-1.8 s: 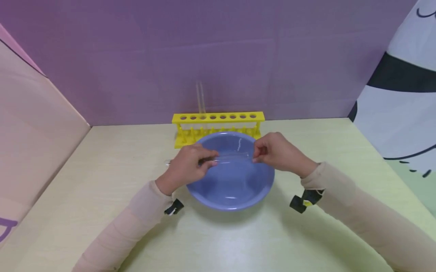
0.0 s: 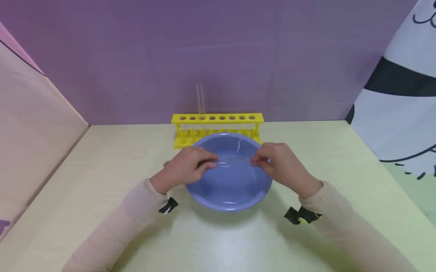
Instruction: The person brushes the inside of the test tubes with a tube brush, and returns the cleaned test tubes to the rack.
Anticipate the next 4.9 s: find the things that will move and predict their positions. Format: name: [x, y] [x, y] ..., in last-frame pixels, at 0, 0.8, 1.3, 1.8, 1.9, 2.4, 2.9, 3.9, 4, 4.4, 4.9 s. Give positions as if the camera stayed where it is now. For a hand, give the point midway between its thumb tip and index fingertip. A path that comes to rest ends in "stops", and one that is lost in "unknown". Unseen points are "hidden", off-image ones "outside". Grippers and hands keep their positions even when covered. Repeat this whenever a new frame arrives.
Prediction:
wire tube brush with brown bristles: [209, 161] [212, 159] [214, 157] [215, 157] [216, 156] [218, 156] [221, 157] [224, 159] stops
left hand: [219, 163] [218, 160] [216, 157] [214, 155] [213, 155] [213, 155] [212, 155] [207, 155] stops
right hand: [254, 164] [261, 162] [262, 163] [263, 164] [263, 164] [265, 165] [268, 165] [272, 165] stops

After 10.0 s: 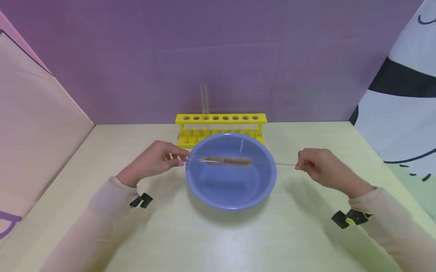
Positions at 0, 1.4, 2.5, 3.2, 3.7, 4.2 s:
clear glass test tube: [182, 158] [184, 152] [184, 150] [182, 149] [174, 148] [171, 148]
wire tube brush with brown bristles: [251, 162] [259, 155] [258, 153] [258, 150] [257, 146] [262, 141]
left hand: [189, 161] [191, 154] [188, 151] [185, 150] [179, 151] [173, 149]
right hand: [300, 170] [310, 162] [305, 157] [303, 154] [305, 149] [311, 145]

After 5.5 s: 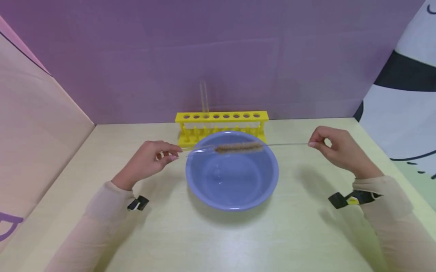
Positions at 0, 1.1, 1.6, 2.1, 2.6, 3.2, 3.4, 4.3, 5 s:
wire tube brush with brown bristles: [262, 146] [260, 152] [260, 152] [259, 154] [260, 154] [254, 156] [253, 156] [249, 156] [245, 156]
right hand: [311, 147] [310, 152] [308, 155] [307, 161] [308, 165] [305, 166] [303, 165] [299, 165] [295, 164]

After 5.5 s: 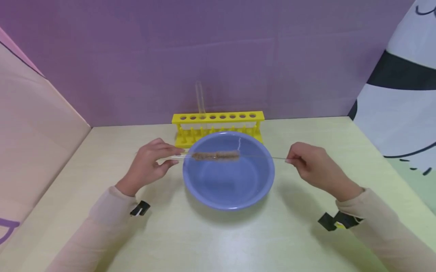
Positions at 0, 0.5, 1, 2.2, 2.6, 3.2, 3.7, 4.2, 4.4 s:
clear glass test tube: [176, 156] [178, 157] [182, 159] [185, 160] [186, 160] [186, 159] [188, 158] [188, 155] [190, 153]
wire tube brush with brown bristles: [239, 156] [236, 157] [236, 159] [232, 159] [230, 159] [229, 160] [227, 158] [225, 157] [224, 156]
left hand: [182, 156] [184, 158] [189, 159] [191, 161] [192, 162] [194, 160] [196, 159] [198, 157] [199, 156]
right hand: [290, 163] [288, 161] [289, 162] [286, 158] [282, 161] [276, 162] [277, 163] [272, 163] [272, 162]

